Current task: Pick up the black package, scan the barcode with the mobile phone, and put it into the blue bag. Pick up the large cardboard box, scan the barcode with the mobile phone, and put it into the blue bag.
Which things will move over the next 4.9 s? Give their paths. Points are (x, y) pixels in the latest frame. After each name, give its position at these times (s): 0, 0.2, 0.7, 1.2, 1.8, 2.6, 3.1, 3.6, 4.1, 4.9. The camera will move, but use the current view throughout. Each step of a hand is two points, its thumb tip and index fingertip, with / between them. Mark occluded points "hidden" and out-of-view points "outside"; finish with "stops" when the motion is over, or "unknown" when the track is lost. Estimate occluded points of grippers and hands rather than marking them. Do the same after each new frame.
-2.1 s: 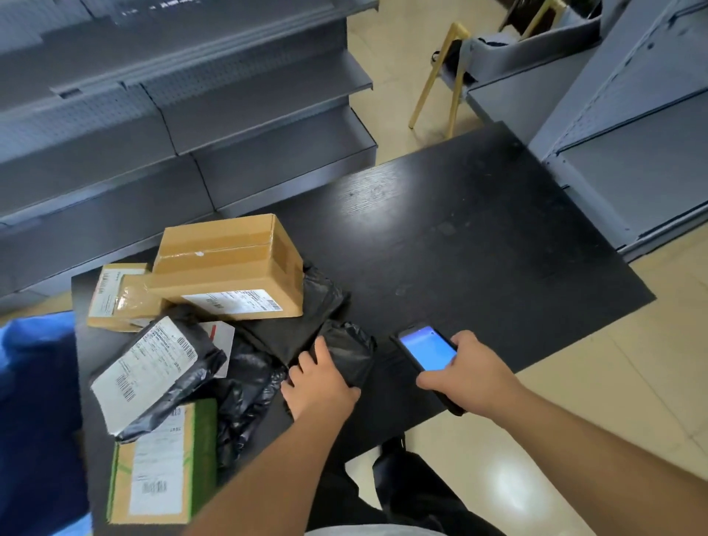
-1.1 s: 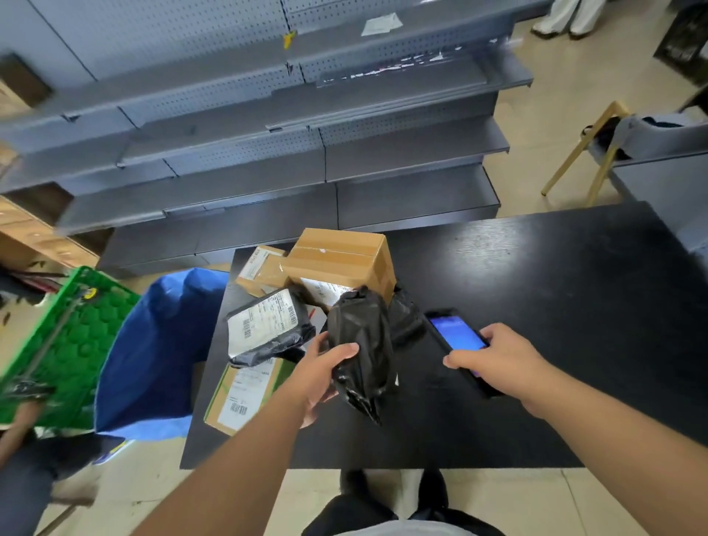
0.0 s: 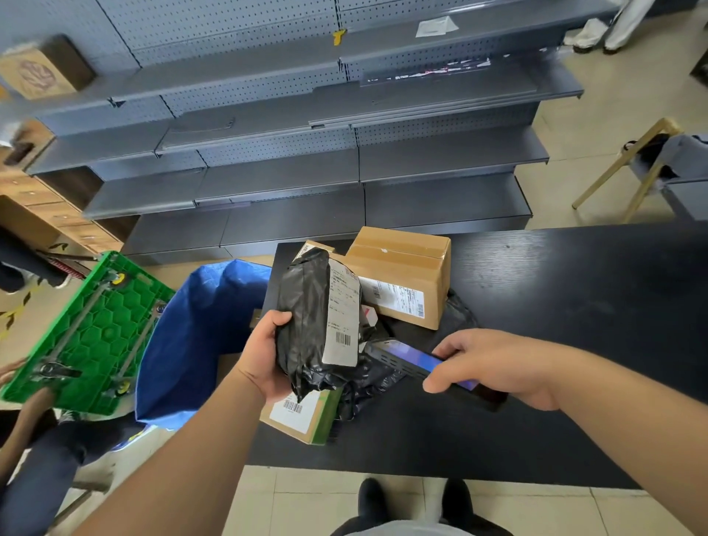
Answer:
black mobile phone: (429, 367) (410, 370) (391, 382) (371, 387) (329, 377) (247, 350) (202, 339) (216, 337) (232, 344) (349, 356)
bulky crinkled black package: (319, 323) (306, 325) (286, 332) (275, 336) (233, 350) (148, 384) (129, 369) (176, 360) (181, 369) hidden
left hand: (298, 317)/(326, 317) (284, 320)/(313, 320) (263, 327)/(295, 330) (251, 331)/(283, 334) (214, 348)/(245, 342) (133, 379)/(147, 383) (123, 356)/(121, 368) (159, 340)/(151, 342) (172, 336)/(168, 331) (259, 332)/(251, 320)
right hand: (420, 388)/(425, 367) (410, 386)/(425, 385) (388, 390)/(394, 395) (367, 395)/(374, 403) (313, 398)/(329, 381) (230, 367)/(258, 342) (184, 353)/(208, 342) (190, 347)/(233, 331) (208, 355)/(248, 339) (322, 363)/(367, 345)

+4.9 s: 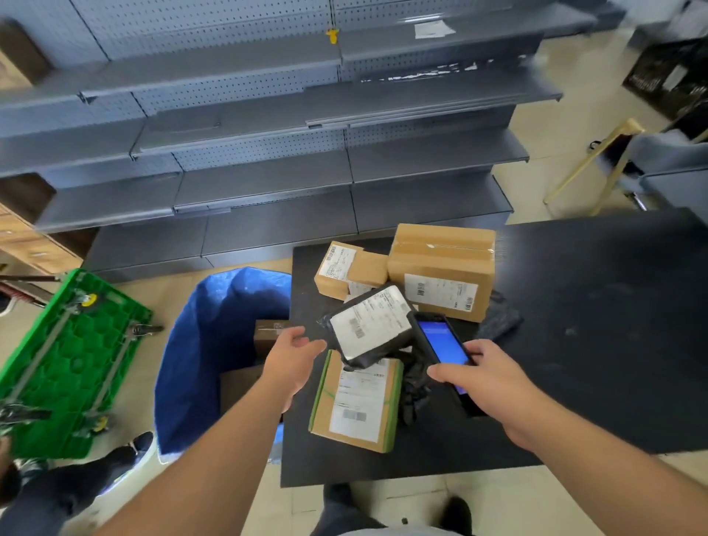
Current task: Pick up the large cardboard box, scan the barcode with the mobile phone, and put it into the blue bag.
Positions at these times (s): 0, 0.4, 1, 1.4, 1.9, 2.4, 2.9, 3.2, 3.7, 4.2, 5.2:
black mobile phone: (446, 354) (545, 341) (519, 268) (499, 256) (544, 249) (634, 284) (659, 318) (636, 331) (622, 326) (605, 348) (624, 366)
large cardboard box: (441, 271) (441, 271) (442, 265) (441, 263) (476, 259) (554, 314) (597, 379) (589, 396) (578, 385) (586, 390) (586, 390)
left hand: (325, 339)/(306, 328) (409, 334)/(387, 314) (413, 274)/(394, 258) (413, 265)/(394, 246) (446, 259)/(430, 237) (511, 304)/(498, 281) (548, 353)/(532, 341) (528, 367)/(525, 361) (519, 368)/(493, 359) (504, 371)/(476, 360) (497, 370)/(472, 360)
right hand: (426, 363)/(455, 340) (526, 349)/(550, 331) (500, 278)/(519, 270) (480, 262)/(501, 257) (527, 255)/(545, 250) (619, 292)/(626, 289) (643, 328)/(650, 330) (622, 342)/(632, 342) (609, 343)/(623, 331) (634, 380)/(620, 338) (667, 384)/(616, 340)

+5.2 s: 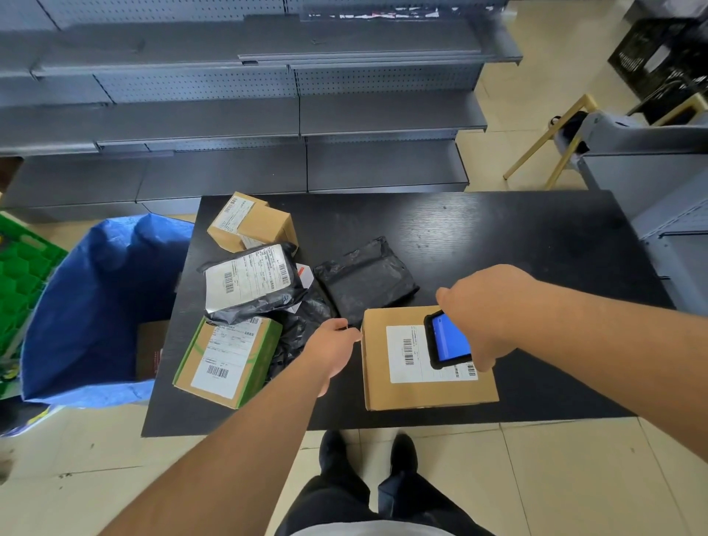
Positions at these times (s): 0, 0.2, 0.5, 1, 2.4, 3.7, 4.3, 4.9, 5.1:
black mobile phone: (450, 338) (451, 337) (463, 334) (497, 327) (383, 326) (71, 267) (58, 229) (43, 220) (53, 226)
large cardboard box: (428, 359) (428, 359) (428, 359) (430, 357) (307, 349) (121, 329) (140, 289) (157, 299) (157, 299)
left hand: (355, 335)/(347, 324) (359, 338)/(348, 327) (360, 344)/(351, 332) (373, 350)/(365, 344) (171, 377)/(216, 382) outside outside outside outside
right hand: (480, 358)/(452, 312) (480, 361)/(454, 307) (484, 367)/(471, 314) (482, 350)/(500, 327) (368, 333)/(363, 334) (46, 277)/(68, 282) (46, 240)/(50, 240) outside/(64, 231) (19, 242)/(67, 236)

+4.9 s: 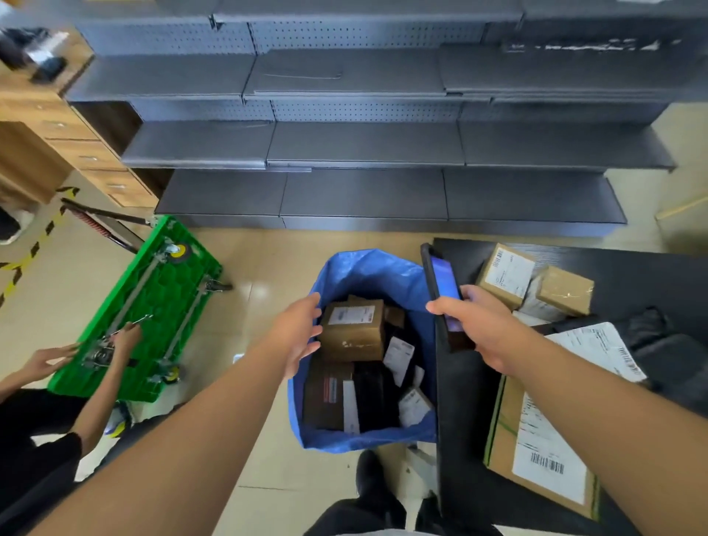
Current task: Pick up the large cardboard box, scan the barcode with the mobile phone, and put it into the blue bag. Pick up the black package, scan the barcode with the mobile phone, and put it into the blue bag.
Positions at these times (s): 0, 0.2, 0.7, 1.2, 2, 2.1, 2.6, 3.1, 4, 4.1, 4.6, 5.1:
black mobile phone: (444, 293) (447, 299) (497, 343) (640, 419) outside outside outside outside outside outside outside outside
flat black package: (667, 356) (667, 356) (667, 356) (667, 356) (667, 356) (667, 356) (667, 356) (667, 356) (672, 354) (678, 356) outside outside
left hand: (317, 298)/(321, 301) (325, 295)/(330, 297) (381, 312)/(385, 314) (486, 358)/(479, 356) outside outside outside outside/(706, 365) (688, 403)/(657, 348) (698, 405)/(660, 349) outside/(703, 359) outside
right hand: (420, 305)/(433, 299) (425, 317)/(442, 306) (473, 361)/(499, 342) (619, 435)/(641, 413) outside outside outside outside outside outside outside outside

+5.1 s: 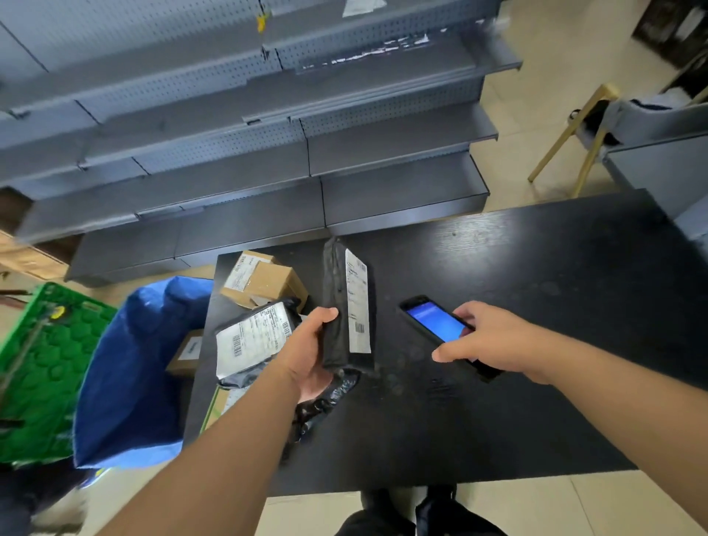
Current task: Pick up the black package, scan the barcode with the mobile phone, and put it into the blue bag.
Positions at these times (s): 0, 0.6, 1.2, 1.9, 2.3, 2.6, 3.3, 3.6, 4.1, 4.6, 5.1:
black mobile phone: (440, 327) (420, 330) (435, 340) (448, 358) (460, 372) (449, 371) (239, 411) (160, 453) (124, 394) (156, 345) (160, 351)
flat black package: (348, 306) (323, 294) (326, 299) (335, 311) (334, 317) (325, 325) (153, 418) (61, 472) (31, 458) (79, 404) (136, 361)
left hand: (337, 316)/(359, 317) (302, 308)/(326, 304) (310, 314)/(332, 310) (321, 331)/(346, 321) (321, 340)/(346, 331) (311, 350)/(336, 337) (92, 471)/(149, 429) outside/(53, 486) outside/(22, 462) (35, 410)/(68, 401) (91, 363)/(117, 361)
right hand: (430, 359)/(449, 326) (422, 362)/(418, 334) (434, 359)/(439, 353) (450, 383)/(450, 372) (465, 402)/(462, 385) (451, 395)/(451, 383) (214, 447)/(255, 410) (141, 489)/(178, 452) (92, 429)/(149, 397) (131, 366)/(171, 347) (126, 364)/(179, 346)

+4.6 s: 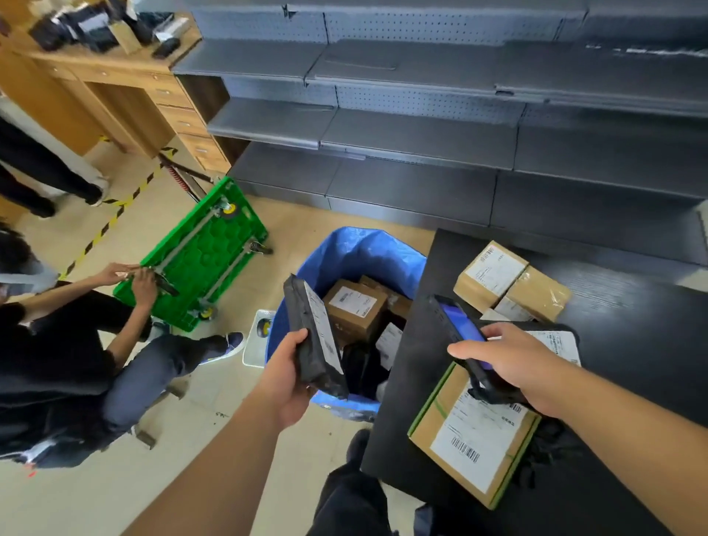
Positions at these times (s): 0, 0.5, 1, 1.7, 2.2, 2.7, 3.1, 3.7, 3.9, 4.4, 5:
black mobile phone: (467, 334) (458, 338) (473, 357) (556, 381) (656, 407) (688, 428) (682, 420) (662, 394) (659, 388) (675, 400) (686, 411)
flat black package: (316, 335) (355, 310) (386, 331) (386, 331) hidden hidden hidden hidden hidden hidden hidden
black package with wide white label: (548, 348) (548, 348) (548, 348) (548, 348) (535, 363) (540, 364) (551, 375) (547, 373) (547, 368) (558, 373) (559, 379)
left hand: (310, 334)/(323, 334) (342, 302)/(357, 309) (368, 307)/(373, 312) (432, 341)/(433, 342) (498, 358)/(485, 361) (502, 363)/(489, 361) (513, 366)/(494, 354) (500, 343)/(488, 326) (505, 335)/(489, 316) (522, 339)/(507, 319) (528, 345)/(511, 322)
right hand: (446, 349)/(469, 339) (429, 339)/(465, 337) (440, 358)/(487, 359) (522, 380)/(566, 385) (631, 411)/(659, 404) (664, 434)/(691, 424) (658, 434)/(685, 419) (654, 438)/(675, 393) (671, 446)/(677, 380) outside/(698, 381) outside

